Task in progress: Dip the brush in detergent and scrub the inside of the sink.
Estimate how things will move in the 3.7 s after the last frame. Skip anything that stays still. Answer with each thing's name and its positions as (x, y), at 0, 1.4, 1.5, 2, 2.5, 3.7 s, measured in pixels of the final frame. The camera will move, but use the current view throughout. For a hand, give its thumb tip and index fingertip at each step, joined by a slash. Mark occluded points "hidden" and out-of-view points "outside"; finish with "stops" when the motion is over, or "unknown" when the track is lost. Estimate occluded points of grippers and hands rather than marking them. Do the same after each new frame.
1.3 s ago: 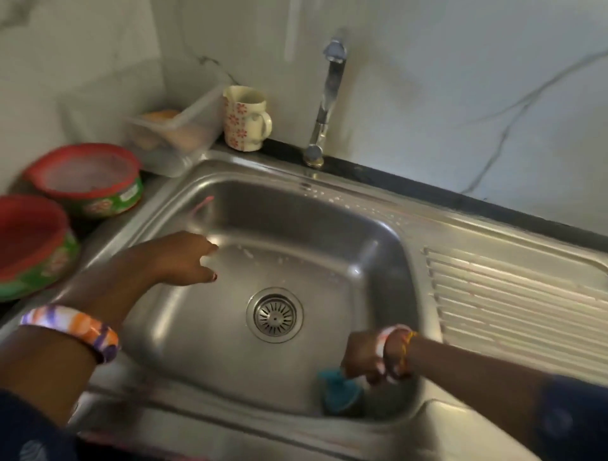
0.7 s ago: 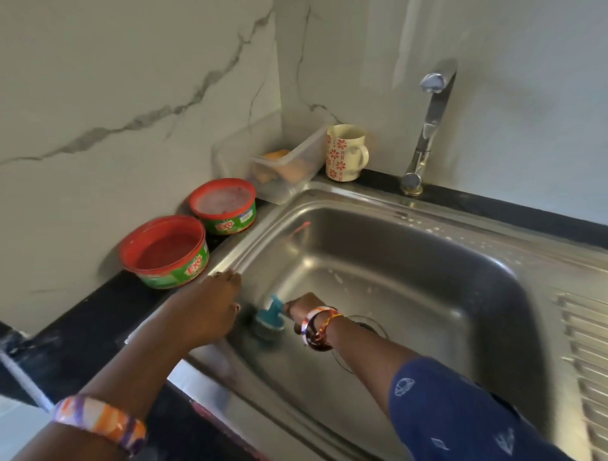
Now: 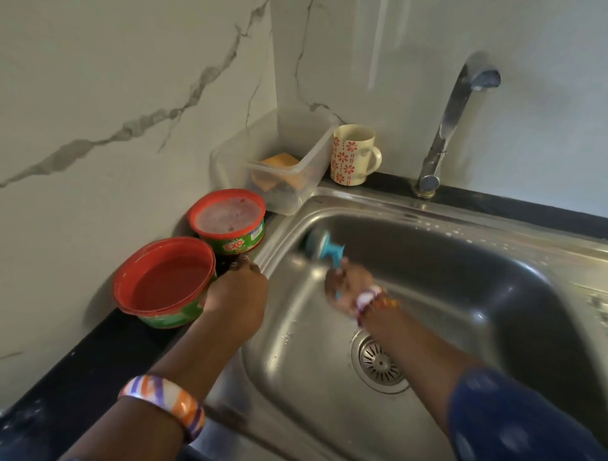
blue dish scrub brush: (328, 249) (337, 249) (305, 308) (318, 273) (328, 246) (262, 187)
left hand: (246, 289)/(250, 261) (255, 281)/(269, 264) (255, 281)/(267, 266) (257, 288)/(265, 262) (257, 287)/(263, 267) (270, 297)/(264, 260)
right hand: (337, 269)/(339, 275) (341, 272)/(346, 284) (325, 302)/(333, 318) (330, 281)/(335, 291) (339, 252)/(342, 263) (279, 182)/(273, 194)

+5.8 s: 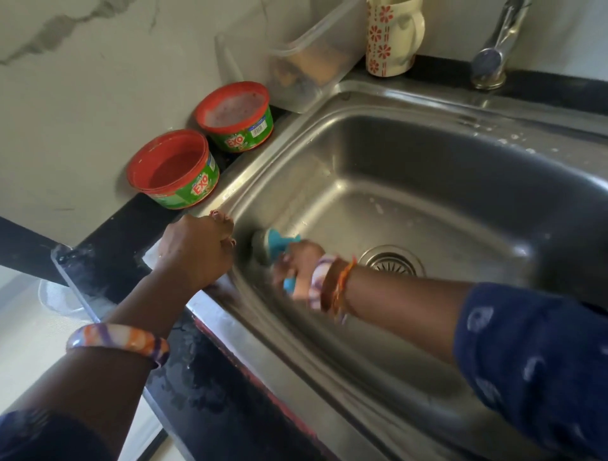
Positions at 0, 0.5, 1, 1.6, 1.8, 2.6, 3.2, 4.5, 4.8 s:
blue dish scrub brush: hidden hidden hidden (285, 260) (345, 184) (319, 204) (314, 214) (338, 140) (336, 156)
left hand: (230, 230)/(228, 218) (234, 230)/(232, 221) (234, 228)/(229, 221) (235, 228)/(230, 223) (236, 229)/(230, 221) (232, 233)/(226, 220) (231, 233)/(228, 220) (224, 223)/(239, 203) (226, 223)/(239, 210)

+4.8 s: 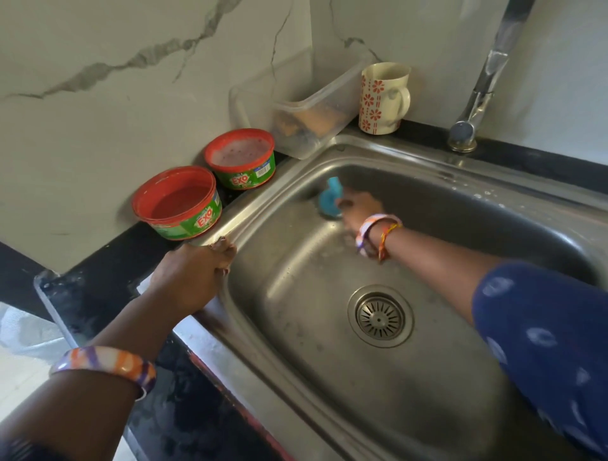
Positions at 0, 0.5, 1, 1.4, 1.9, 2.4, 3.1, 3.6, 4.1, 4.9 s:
blue dish scrub brush: (333, 199) (314, 233) (285, 288) (278, 311) (319, 263) (236, 246) (242, 212) (203, 258) (240, 139) (237, 127)
left hand: (226, 256)/(238, 244) (230, 254)/(233, 247) (229, 254)/(230, 251) (231, 256)/(233, 249) (228, 254)/(237, 246) (178, 268)/(184, 256) (160, 268)/(173, 251) (160, 267)/(174, 253) (177, 213)/(188, 209) (228, 181)/(225, 169)
right hand: (340, 192)/(333, 194) (325, 235)/(316, 252) (304, 274)/(299, 266) (306, 284)/(299, 271) (325, 264)/(318, 247) (267, 226)/(264, 220) (241, 212)/(253, 222) (222, 239)/(235, 254) (254, 165)/(245, 138) (249, 118)/(256, 126)

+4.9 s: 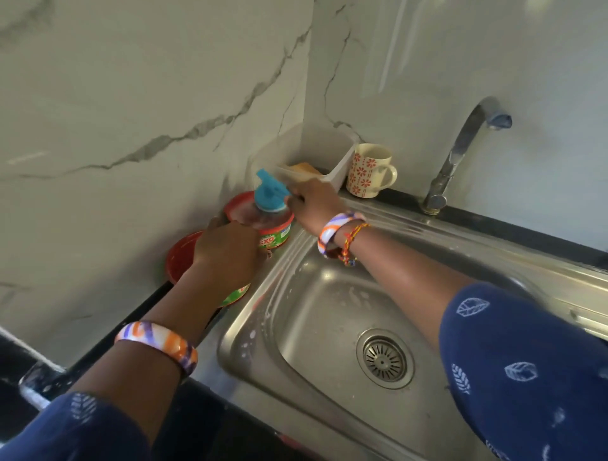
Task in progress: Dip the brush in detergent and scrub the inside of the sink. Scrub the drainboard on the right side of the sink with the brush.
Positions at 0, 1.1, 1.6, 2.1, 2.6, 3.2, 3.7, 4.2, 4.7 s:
blue dish scrub brush: (275, 194) outside outside (541, 257) (448, 245) (440, 246) outside outside (586, 270)
left hand: (267, 244)/(254, 231) (597, 410)/(578, 337) (545, 352)/(534, 298) (437, 269)/(438, 237) (432, 268)/(436, 239) (427, 268)/(436, 237) (432, 266)/(442, 232) (432, 263)/(446, 230) (429, 265)/(445, 235)
right hand: (291, 188)/(289, 193) outside outside (581, 274)/(572, 274) (498, 263)/(503, 255) (477, 265)/(484, 265) outside outside outside

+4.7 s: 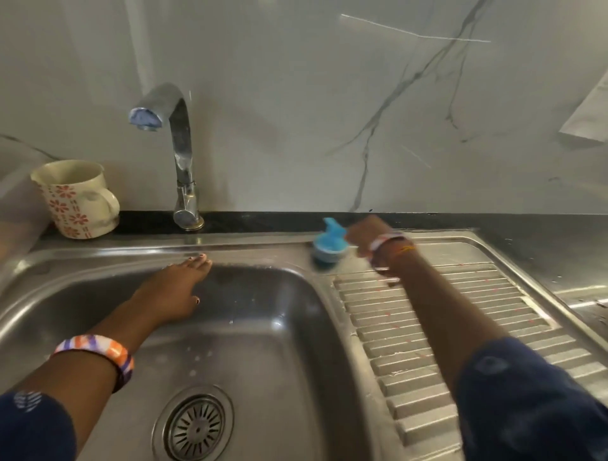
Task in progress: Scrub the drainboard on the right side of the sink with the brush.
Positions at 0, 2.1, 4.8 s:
blue dish scrub brush: (333, 241) (374, 267) (421, 283)
left hand: (204, 295)/(213, 251) (354, 359)/(341, 328) (353, 357)/(340, 306)
right hand: (362, 237)/(363, 235) (403, 258)/(393, 257) (440, 280)/(429, 279)

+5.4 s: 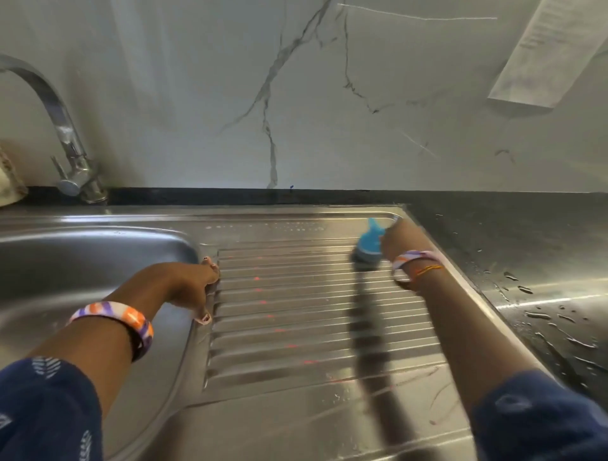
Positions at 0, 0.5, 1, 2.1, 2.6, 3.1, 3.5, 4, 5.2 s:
blue dish scrub brush: (372, 241) (397, 242) (253, 243) (339, 231) (397, 230) (289, 230) (340, 230) (376, 231) (234, 233)
left hand: (208, 319)/(214, 281) (213, 316)/(219, 268) (208, 318)/(213, 290) (213, 315)/(216, 284) (212, 318)/(216, 277) (210, 318)/(218, 269) (211, 316)/(215, 291) (214, 316)/(219, 262) (214, 312)/(215, 264)
right hand: (371, 238)/(375, 240) (415, 238)/(419, 243) (289, 233)/(289, 236) (375, 220)/(377, 218) (405, 216)/(410, 217) (319, 231)/(321, 236) (353, 226)/(355, 230) (398, 231)/(399, 235) (257, 234)/(254, 233)

